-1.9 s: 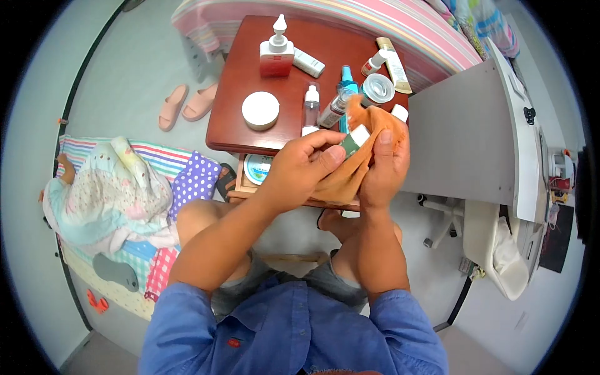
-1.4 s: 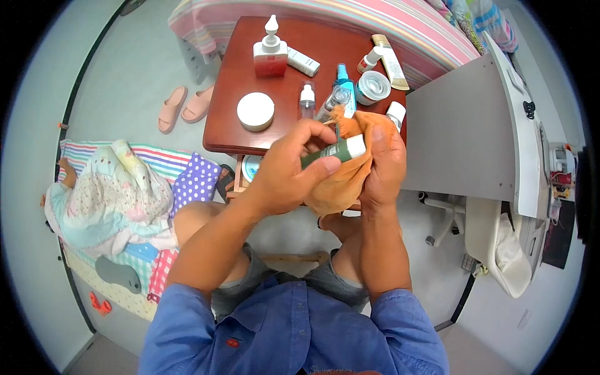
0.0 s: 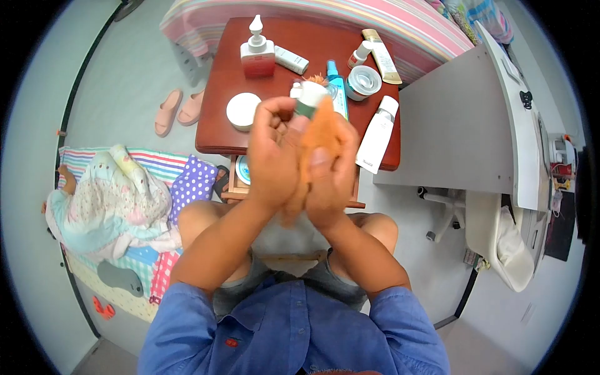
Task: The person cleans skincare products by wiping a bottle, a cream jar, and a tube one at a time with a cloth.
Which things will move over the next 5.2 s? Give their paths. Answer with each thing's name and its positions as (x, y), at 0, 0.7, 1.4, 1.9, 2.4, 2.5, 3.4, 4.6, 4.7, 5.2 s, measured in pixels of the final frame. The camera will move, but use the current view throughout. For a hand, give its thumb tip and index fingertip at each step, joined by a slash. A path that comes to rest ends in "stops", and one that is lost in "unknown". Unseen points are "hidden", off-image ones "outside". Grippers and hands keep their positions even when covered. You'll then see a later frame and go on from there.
green bottle with white cap: (303, 114) (282, 109) (302, 124) (296, 125) (270, 106) (292, 122) (280, 111) (284, 114) (285, 116) (256, 108)
orange cloth: (317, 145) (301, 154) (317, 155) (312, 157) (283, 153) (310, 149) (297, 149) (303, 146) (302, 158) (302, 151)
left hand: (304, 117)/(298, 101) (278, 112)/(274, 103) (300, 124)/(301, 119) (290, 116)/(299, 116) (259, 102)/(270, 102) (283, 120)/(286, 118) (258, 106)/(273, 99) (276, 119)/(280, 91) (274, 121)/(284, 92) (228, 96)/(255, 77)
right hand: (337, 141)/(332, 117) (294, 154)/(295, 136) (323, 136)/(339, 117) (315, 141)/(324, 137) (276, 161)/(285, 139) (301, 143)/(315, 122) (289, 151)/(307, 129) (293, 141)/(307, 104) (303, 130)/(310, 108) (302, 134)/(313, 110)

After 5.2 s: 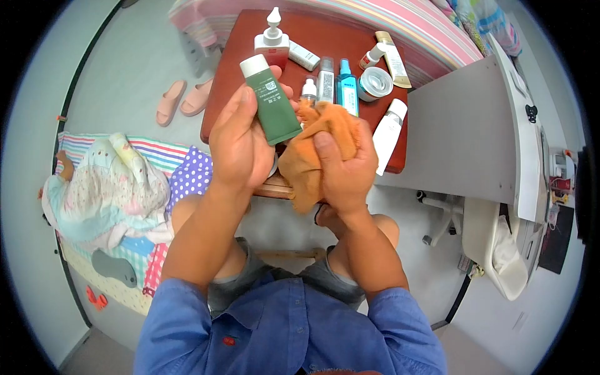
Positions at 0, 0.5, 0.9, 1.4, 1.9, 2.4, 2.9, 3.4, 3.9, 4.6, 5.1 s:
green bottle with white cap: (272, 101) (318, 126) (311, 115) (303, 106) (320, 154) (303, 109) (286, 115) (282, 109) (311, 120) (283, 108) (288, 95)
orange cloth: (315, 148) (344, 136) (323, 148) (312, 144) (341, 172) (313, 147) (310, 145) (295, 151) (330, 139) (297, 148) (303, 145)
left hand: (244, 87)/(273, 69) (321, 130)/(328, 116) (292, 106)/(303, 98) (291, 102)/(310, 92) (323, 164)/(325, 136) (302, 110)/(306, 107) (276, 97)/(290, 98) (265, 93)/(278, 89) (304, 113)/(312, 105) (264, 90)/(278, 81) (283, 99)/(293, 87)
right hand: (316, 131)/(329, 108) (340, 124)/(358, 105) (306, 144)/(322, 123) (303, 144)/(319, 118) (362, 123)/(346, 112) (308, 142)/(321, 119) (288, 155)/(299, 136) (280, 155)/(294, 129) (322, 126)/(332, 110) (284, 149)/(297, 125) (292, 146)/(304, 121)

